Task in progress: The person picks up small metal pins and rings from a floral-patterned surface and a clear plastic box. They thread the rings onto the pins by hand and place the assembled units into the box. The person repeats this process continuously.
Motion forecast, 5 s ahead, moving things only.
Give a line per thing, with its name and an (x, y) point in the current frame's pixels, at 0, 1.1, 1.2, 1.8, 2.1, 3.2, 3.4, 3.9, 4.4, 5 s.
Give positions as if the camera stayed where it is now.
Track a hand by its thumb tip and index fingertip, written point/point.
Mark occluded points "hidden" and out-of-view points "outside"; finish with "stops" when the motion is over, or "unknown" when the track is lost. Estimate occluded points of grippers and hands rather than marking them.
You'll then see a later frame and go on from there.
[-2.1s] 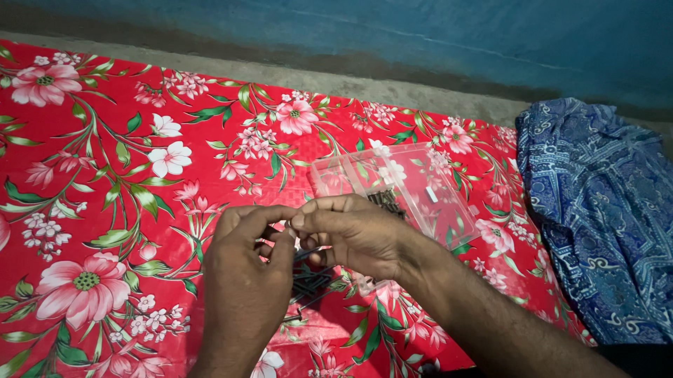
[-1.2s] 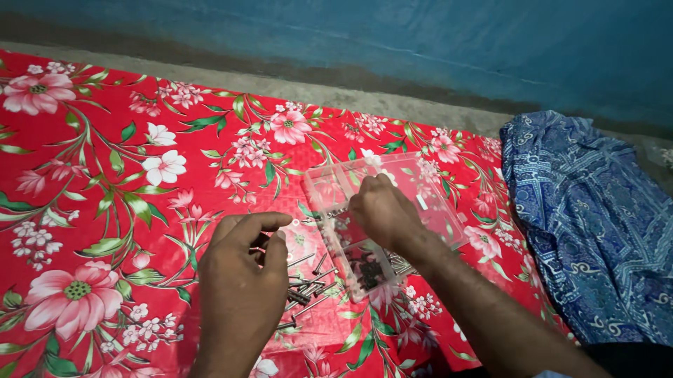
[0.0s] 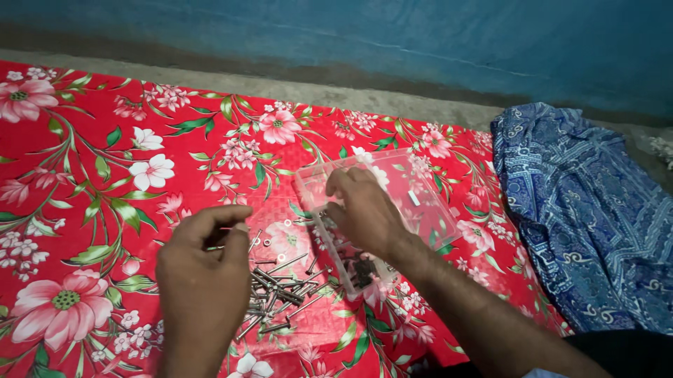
small metal ring: hidden hidden hidden hidden hidden hidden hidden (280, 212) (276, 220) (278, 226)
left hand: (241, 227)/(243, 211) (190, 225)/(192, 216) (191, 224)/(192, 215) (193, 229)/(194, 219) (197, 231)/(202, 222) (239, 233)/(239, 222) (246, 229)/(246, 213) (278, 235)/(267, 208) (279, 231)/(269, 210) (276, 238)/(265, 214)
right hand: (334, 210)/(333, 192) (294, 272)/(279, 261) (283, 294)/(264, 284) (315, 262)/(295, 258) (311, 275)/(278, 274) (289, 275)/(287, 267) (286, 242)/(285, 225) (291, 209)/(293, 191) (286, 216)/(287, 201) (290, 222)/(285, 204)

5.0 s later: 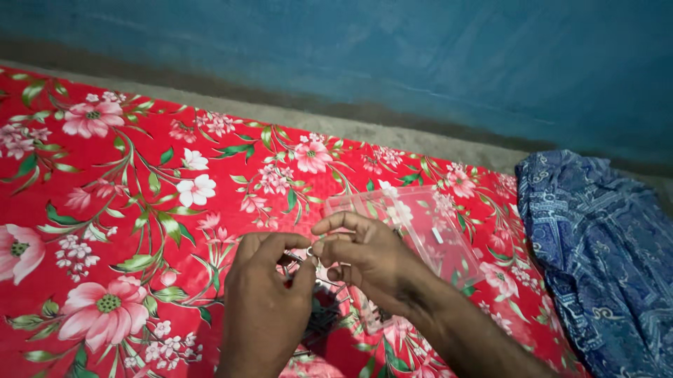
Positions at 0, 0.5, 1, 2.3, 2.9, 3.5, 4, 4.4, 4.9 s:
small metal ring: (311, 251) (310, 250) (309, 250) (316, 248) (324, 248) (322, 250) (319, 245) (318, 249) (330, 239)
left hand: (310, 263)/(302, 239) (313, 256)/(306, 238) (317, 259)/(303, 241) (318, 258)/(308, 240) (316, 256)/(316, 240) (308, 257)/(308, 238) (314, 258)/(312, 236) (315, 263)/(317, 231) (319, 257)/(319, 234)
right hand: (323, 248)/(318, 231) (322, 248)/(316, 235) (322, 246)/(319, 233) (329, 243)/(323, 227) (329, 246)/(323, 234) (335, 245)/(318, 241) (332, 244)/(320, 236) (330, 248)/(320, 234) (339, 238)/(326, 228)

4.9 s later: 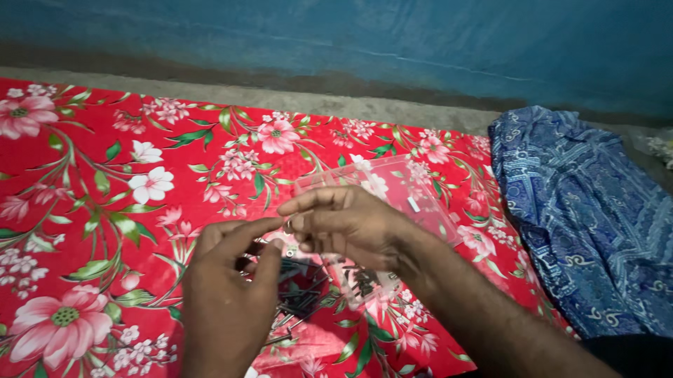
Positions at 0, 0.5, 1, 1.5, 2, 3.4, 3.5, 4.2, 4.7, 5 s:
small metal ring: hidden hidden hidden hidden hidden hidden hidden (280, 221) (272, 229) (272, 233)
left hand: (277, 243)/(275, 220) (263, 242)/(266, 225) (263, 245)/(266, 229) (262, 243)/(266, 228) (250, 237)/(254, 222) (232, 235)/(234, 226) (235, 238)/(236, 228) (266, 239)/(263, 229) (270, 241)/(261, 226) (273, 244)/(260, 224)
right hand: (298, 221)/(285, 212) (345, 213)/(341, 214) (333, 225)/(331, 224) (331, 225)/(332, 223) (327, 221)/(324, 217) (300, 274)/(290, 264) (281, 283)/(277, 273) (290, 215)/(285, 216) (285, 225)/(285, 221) (285, 225)/(287, 222)

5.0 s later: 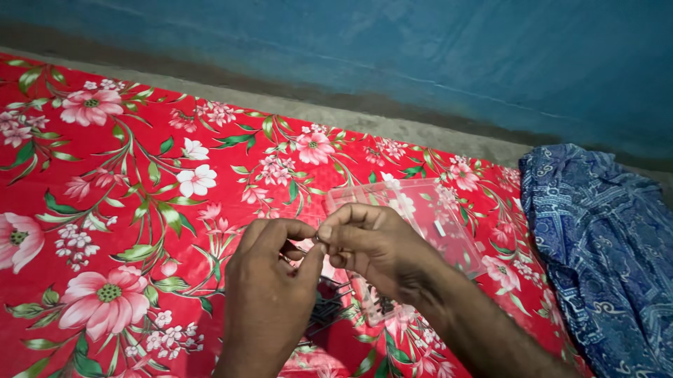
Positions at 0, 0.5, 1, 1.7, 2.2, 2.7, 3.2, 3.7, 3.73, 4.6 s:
left hand: (318, 249)/(308, 229) (316, 245)/(310, 229) (315, 242)/(306, 228) (320, 244)/(316, 221) (318, 243)/(319, 217) (313, 246)/(308, 229) (316, 243)/(312, 225) (318, 242)/(316, 226) (318, 242)/(316, 225) (316, 245)/(320, 221)
right hand: (329, 232)/(330, 230) (329, 229)/(330, 224) (329, 228)/(325, 223) (334, 226)/(326, 218) (332, 231)/(325, 215) (330, 234)/(324, 221) (332, 234)/(327, 227) (331, 231)/(322, 224) (331, 231)/(322, 223) (332, 233)/(323, 212)

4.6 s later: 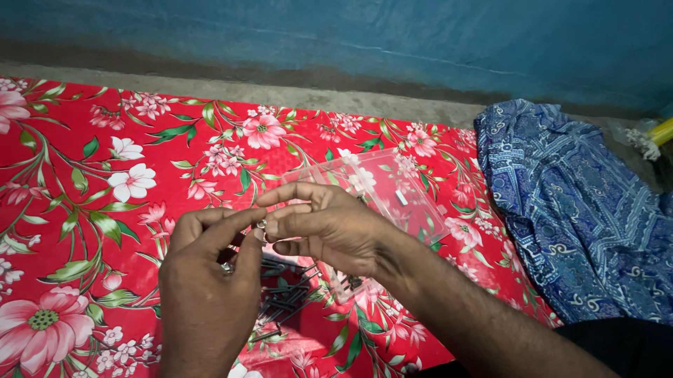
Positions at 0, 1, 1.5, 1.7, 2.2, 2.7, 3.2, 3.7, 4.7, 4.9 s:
small metal ring: (261, 224) (301, 200) hidden hidden hidden hidden hidden hidden hidden hidden
left hand: (256, 237)/(258, 211) (243, 235)/(251, 217) (241, 236)/(249, 217) (241, 236)/(249, 218) (241, 236)/(249, 221) (242, 235)/(249, 221) (243, 237)/(251, 222) (231, 234)/(239, 216) (138, 213)/(139, 195) (165, 230)/(169, 214)
right hand: (273, 222)/(264, 201) (307, 192)/(298, 186) (327, 216)/(320, 216) (323, 220)/(318, 222) (329, 216)/(327, 212) (320, 227)/(322, 211) (320, 224)/(323, 213) (320, 218)/(321, 211) (230, 373)/(184, 362) (266, 308)/(242, 294)

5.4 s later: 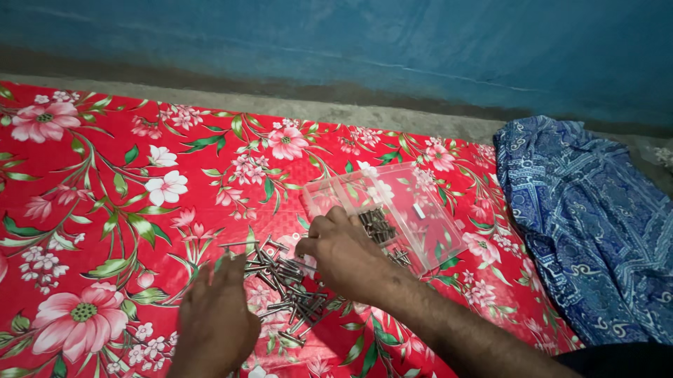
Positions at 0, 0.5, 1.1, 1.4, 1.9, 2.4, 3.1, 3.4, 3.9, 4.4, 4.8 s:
left hand: (242, 311)/(238, 252) (247, 302)/(268, 281) (236, 303)/(229, 294) (241, 296)/(247, 286) (241, 278)/(249, 268) (254, 270)/(254, 261) (270, 249)/(269, 230) (278, 247)/(271, 226) (275, 240)/(272, 223) (275, 249)/(265, 232) (274, 249)/(272, 232)
right hand: (323, 262)/(303, 254) (324, 271)/(290, 273) (325, 290)/(288, 290) (312, 278)/(294, 275) (300, 293)/(291, 287) (299, 301)/(284, 287) (286, 239)/(286, 228) (286, 231)/(288, 219) (290, 227)/(290, 215) (291, 231)/(290, 217) (289, 234)/(286, 220)

